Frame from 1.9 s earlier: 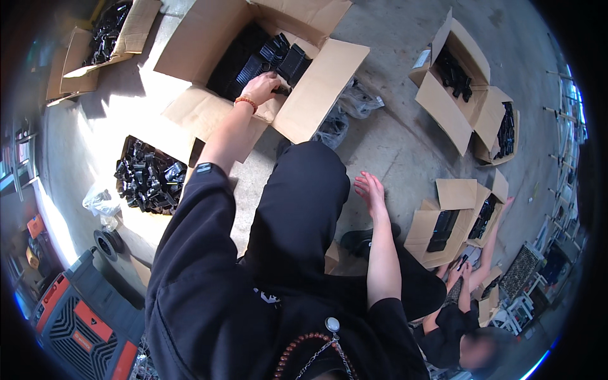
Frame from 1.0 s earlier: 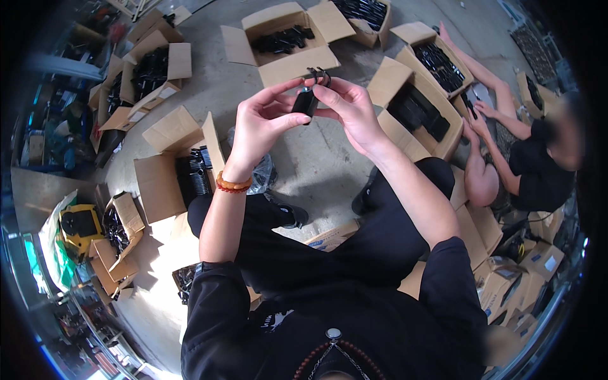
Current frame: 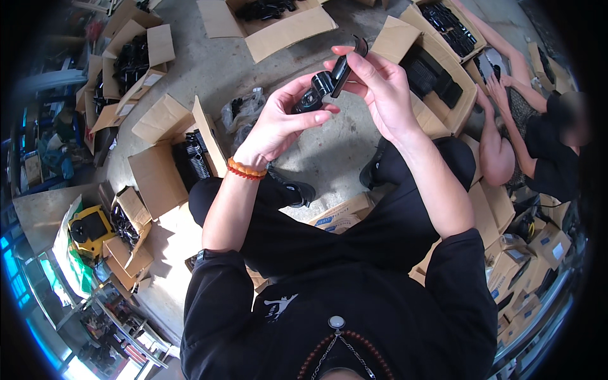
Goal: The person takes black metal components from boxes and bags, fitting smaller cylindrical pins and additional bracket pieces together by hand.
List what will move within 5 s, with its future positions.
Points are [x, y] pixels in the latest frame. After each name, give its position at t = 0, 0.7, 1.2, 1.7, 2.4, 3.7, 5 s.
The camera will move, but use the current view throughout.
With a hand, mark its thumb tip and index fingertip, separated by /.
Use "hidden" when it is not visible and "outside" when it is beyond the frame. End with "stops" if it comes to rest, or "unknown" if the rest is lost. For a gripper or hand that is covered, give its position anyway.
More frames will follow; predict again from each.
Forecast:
black metal clamp half: [313, 93] [305, 86] [312, 94] [294, 90] [308, 98] hidden hidden
black metal clamp half: [344, 69] [325, 84] [321, 90] [325, 90] [319, 95] hidden hidden
left hand: [323, 107]/[326, 78] [316, 107]/[313, 68] [326, 124]/[319, 91] [315, 117]/[313, 76] [324, 125]/[319, 104] [147, 94]/[142, 84] [151, 97]/[147, 92]
right hand: [353, 60]/[337, 52] [324, 94]/[319, 75] [321, 107]/[315, 87] [323, 106]/[316, 79] [318, 116]/[312, 88] [270, 165]/[266, 160] [263, 135]/[269, 132]

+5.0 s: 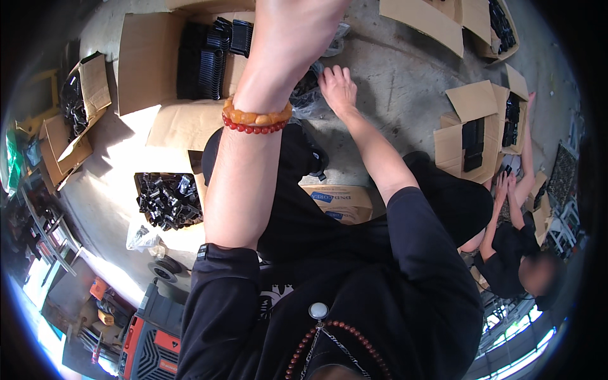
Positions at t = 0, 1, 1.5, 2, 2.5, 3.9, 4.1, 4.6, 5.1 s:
black metal clamp half: hidden outside [497, 52] [508, 173] [500, 166] [477, 123] [476, 119] [498, 97] [487, 49]
black metal clamp half: hidden [407, 0] [503, 55] [511, 175] [503, 167] [478, 126] [477, 122] [501, 100] [490, 51]
small black bolt: hidden hidden hidden [526, 198] [517, 190] hidden hidden hidden hidden
left hand: outside outside [506, 81]/[495, 49] [503, 192]/[508, 167] [492, 183]/[504, 156] [479, 124]/[468, 115] [475, 121]/[467, 112] [489, 89]/[484, 94] [488, 55]/[482, 57]
right hand: [319, 78]/[324, 78] [302, 83]/[307, 77] [429, 68]/[419, 53] [523, 201]/[538, 195] [511, 192]/[525, 199] [493, 136]/[481, 120] [492, 129]/[479, 112] [420, 39]/[410, 32] [310, 57]/[306, 54]

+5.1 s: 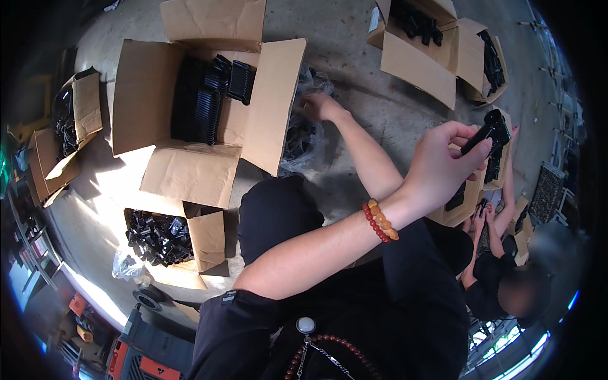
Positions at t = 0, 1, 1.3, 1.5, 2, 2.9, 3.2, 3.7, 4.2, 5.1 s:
black metal clamp half: [485, 136] [473, 122] [488, 138] [491, 164] [477, 208] [475, 211] [473, 209] [475, 213] [474, 213] [469, 218]
black metal clamp half: [488, 138] [476, 124] [488, 142] [491, 167] [477, 211] [474, 213] [473, 211] [474, 214] [474, 215] [469, 220]
small cylindrical nut: hidden hidden hidden [468, 151] [484, 218] [481, 211] [481, 208] [482, 214] [479, 216] [479, 223]
left hand: [486, 144]/[479, 140] [473, 133]/[466, 129] [481, 142]/[478, 139] [488, 166]/[483, 163] [480, 206]/[470, 205] [479, 209]/[470, 205] [478, 207]/[469, 202] [480, 210]/[470, 207] stops
right hand: [305, 105]/[301, 100] [307, 91]/[305, 81] [389, 109]/[389, 103] [464, 153]/[469, 146] [478, 221]/[492, 220] [480, 217]/[486, 213] [480, 215]/[482, 208] [481, 220]/[484, 215] [476, 221]/[482, 217] [476, 225]/[486, 221]

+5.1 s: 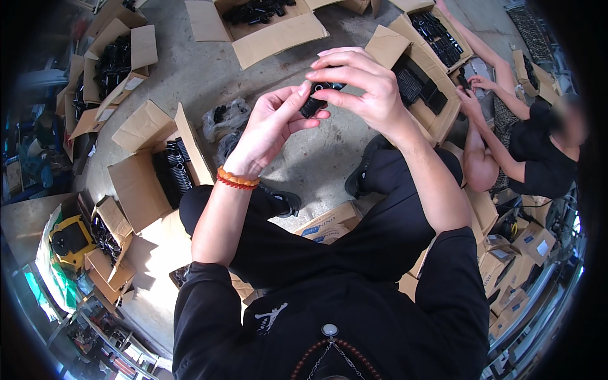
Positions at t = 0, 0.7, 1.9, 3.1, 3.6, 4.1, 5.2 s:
black metal clamp half: [320, 96] [323, 93] [337, 105] [339, 110] [336, 108] [321, 97] [311, 94]
black metal clamp half: [322, 98] [325, 95] [339, 103] [341, 108] [338, 106] [323, 93] [314, 97]
small cylindrical nut: [318, 88] [322, 92] [333, 108] [335, 114] [334, 111] [320, 97] hidden
left hand: [300, 84]/[320, 92] [300, 87]/[321, 92] [317, 112]/[327, 95] [302, 102]/[321, 96] [300, 100]/[319, 94] [292, 83]/[311, 84] [301, 98]/[300, 86]
right hand: [322, 93]/[320, 79] [324, 100]/[320, 82] [336, 119]/[336, 105] [339, 125]/[330, 104] [336, 122]/[335, 103] [340, 112]/[335, 80] [324, 105]/[322, 99]

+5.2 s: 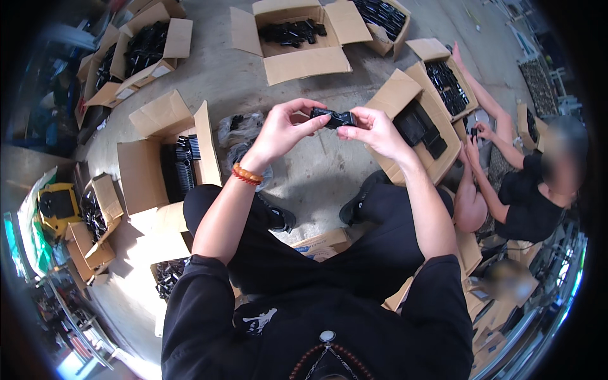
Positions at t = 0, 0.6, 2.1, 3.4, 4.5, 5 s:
black metal clamp half: [333, 118] [314, 118] hidden hidden hidden hidden
black metal clamp half: [334, 121] [317, 119] hidden hidden hidden hidden
left hand: [325, 119]/[324, 110] [314, 152]/[300, 142] [201, 160]/[201, 155] [201, 163]/[201, 157] [201, 174]/[201, 170] [193, 166]/[187, 164]
right hand: [342, 130]/[340, 125] [332, 109]/[332, 118] [333, 217]/[351, 201] [325, 164]/[315, 126] [343, 199]/[357, 192] [358, 236]/[368, 223]

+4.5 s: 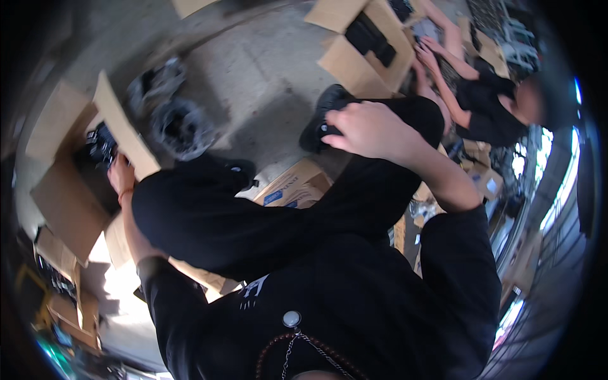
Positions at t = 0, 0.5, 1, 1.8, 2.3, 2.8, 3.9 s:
black metal clamp half: hidden hidden [71, 182] outside [350, 31] [312, 11] [327, 11]
black metal clamp half: hidden hidden [74, 180] outside [363, 24] [404, 10] [389, 27]
left hand: [129, 163]/[126, 158] [116, 161]/[109, 162] [81, 180]/[74, 177] [308, 7]/outside [360, 63]/[341, 30] [313, 5]/outside [348, 14]/outside
right hand: [331, 140]/[343, 127] [390, 195]/[395, 175] [467, 238]/[481, 213] [356, 79]/[366, 62] [382, 47]/[347, 24] [427, 13]/outside [406, 35]/[367, 7]

